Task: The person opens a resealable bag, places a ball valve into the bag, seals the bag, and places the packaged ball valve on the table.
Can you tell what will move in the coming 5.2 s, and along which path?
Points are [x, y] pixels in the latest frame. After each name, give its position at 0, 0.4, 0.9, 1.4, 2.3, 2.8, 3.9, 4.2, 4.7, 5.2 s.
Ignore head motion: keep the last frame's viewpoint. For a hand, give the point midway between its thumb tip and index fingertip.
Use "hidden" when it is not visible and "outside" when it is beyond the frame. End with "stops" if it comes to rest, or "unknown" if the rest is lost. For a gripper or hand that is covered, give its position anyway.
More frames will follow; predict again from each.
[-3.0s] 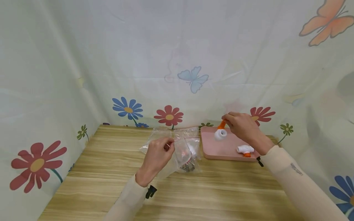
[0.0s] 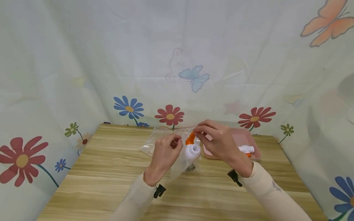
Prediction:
white ball valve with long orange handle: [192, 149] [191, 151] [188, 156] [186, 159] [183, 167] [182, 167] [177, 160] [178, 159] [185, 160] [194, 161]
clear resealable bag: [184, 160] [185, 160] [184, 161] [184, 161] [183, 160] [183, 158] [181, 151] [182, 151] [186, 153] [190, 153]
left hand: [184, 139] [185, 139] [187, 140] [187, 140] [186, 140] [184, 138] [177, 133] [177, 134] [177, 135] [174, 134]
right hand: [197, 132] [194, 137] [191, 143] [188, 145] [188, 149] [189, 146] [193, 148] [194, 145] [198, 139] [201, 136]

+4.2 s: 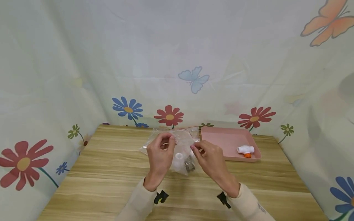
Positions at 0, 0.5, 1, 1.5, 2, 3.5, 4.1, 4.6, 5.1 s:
white ball valve with long orange handle: [178, 161] [185, 162] [194, 162] [192, 164] [190, 166] [188, 171] [187, 173] stops
clear resealable bag: [181, 152] [185, 154] [189, 154] [189, 155] [189, 157] [188, 160] stops
left hand: [177, 135] [176, 136] [174, 136] [181, 135] [192, 138] [193, 147] [193, 149] stops
right hand: [194, 147] [197, 140] [200, 137] [200, 138] [197, 140] [195, 146] stops

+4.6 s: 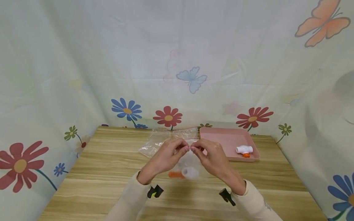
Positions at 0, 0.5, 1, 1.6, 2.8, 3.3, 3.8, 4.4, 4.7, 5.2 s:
white ball valve with long orange handle: [186, 173] [185, 173] [188, 172] [190, 171] [189, 173] [190, 169] [194, 170] [179, 165] [182, 164] [185, 166]
clear resealable bag: [187, 161] [187, 162] [188, 160] [188, 160] [187, 160] [188, 159] [189, 159] [182, 156] stops
left hand: [192, 149] [192, 149] [189, 150] [187, 151] [183, 153] [179, 154] [171, 157] [166, 143] stops
right hand: [193, 148] [193, 147] [195, 147] [196, 146] [198, 146] [199, 145] [204, 144] stops

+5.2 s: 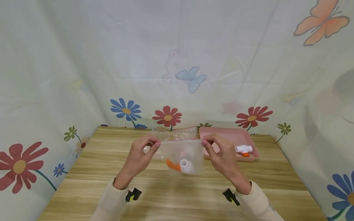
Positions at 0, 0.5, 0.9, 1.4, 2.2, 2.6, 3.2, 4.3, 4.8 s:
white ball valve with long orange handle: [184, 166] [195, 170] [190, 170] [189, 171] [190, 171] [191, 170] [190, 173] [187, 172] [190, 169]
clear resealable bag: [183, 157] [190, 159] stops
left hand: [164, 143] [176, 148] [188, 148] [188, 148] [184, 149] [186, 150] [187, 150] [182, 153] [180, 153]
right hand: [204, 142] [203, 143] [199, 145] stops

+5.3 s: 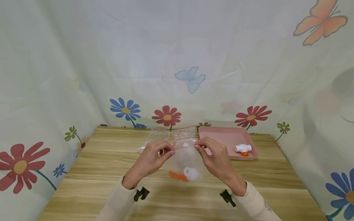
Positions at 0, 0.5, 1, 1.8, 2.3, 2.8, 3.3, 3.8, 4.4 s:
white ball valve with long orange handle: [188, 174] [191, 170] [191, 170] [192, 169] [193, 169] [191, 170] [192, 173] [191, 174] [195, 170]
left hand: [178, 153] [177, 154] [177, 154] [174, 155] [170, 153] [180, 153] [185, 151] [187, 152] [175, 154]
right hand: [197, 146] [199, 144] [200, 144] [203, 143] [205, 142] [201, 144] [200, 147] [199, 146] [211, 145]

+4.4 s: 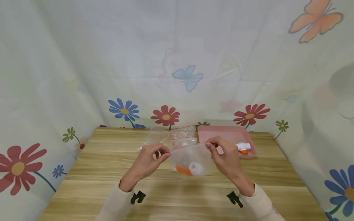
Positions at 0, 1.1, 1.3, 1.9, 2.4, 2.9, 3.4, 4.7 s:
white ball valve with long orange handle: [193, 169] [206, 175] [209, 176] [213, 176] [212, 174] [211, 171] stops
clear resealable bag: [190, 160] [211, 167] [213, 168] [217, 169] [215, 164] [213, 160] [211, 159] [210, 159]
left hand: [173, 153] [195, 155] [200, 157] [203, 156] [201, 148] [200, 143] [197, 142] [185, 138]
right hand: [208, 144] [234, 153] [237, 155] [238, 154] [234, 145] [230, 139] [226, 137] [218, 133]

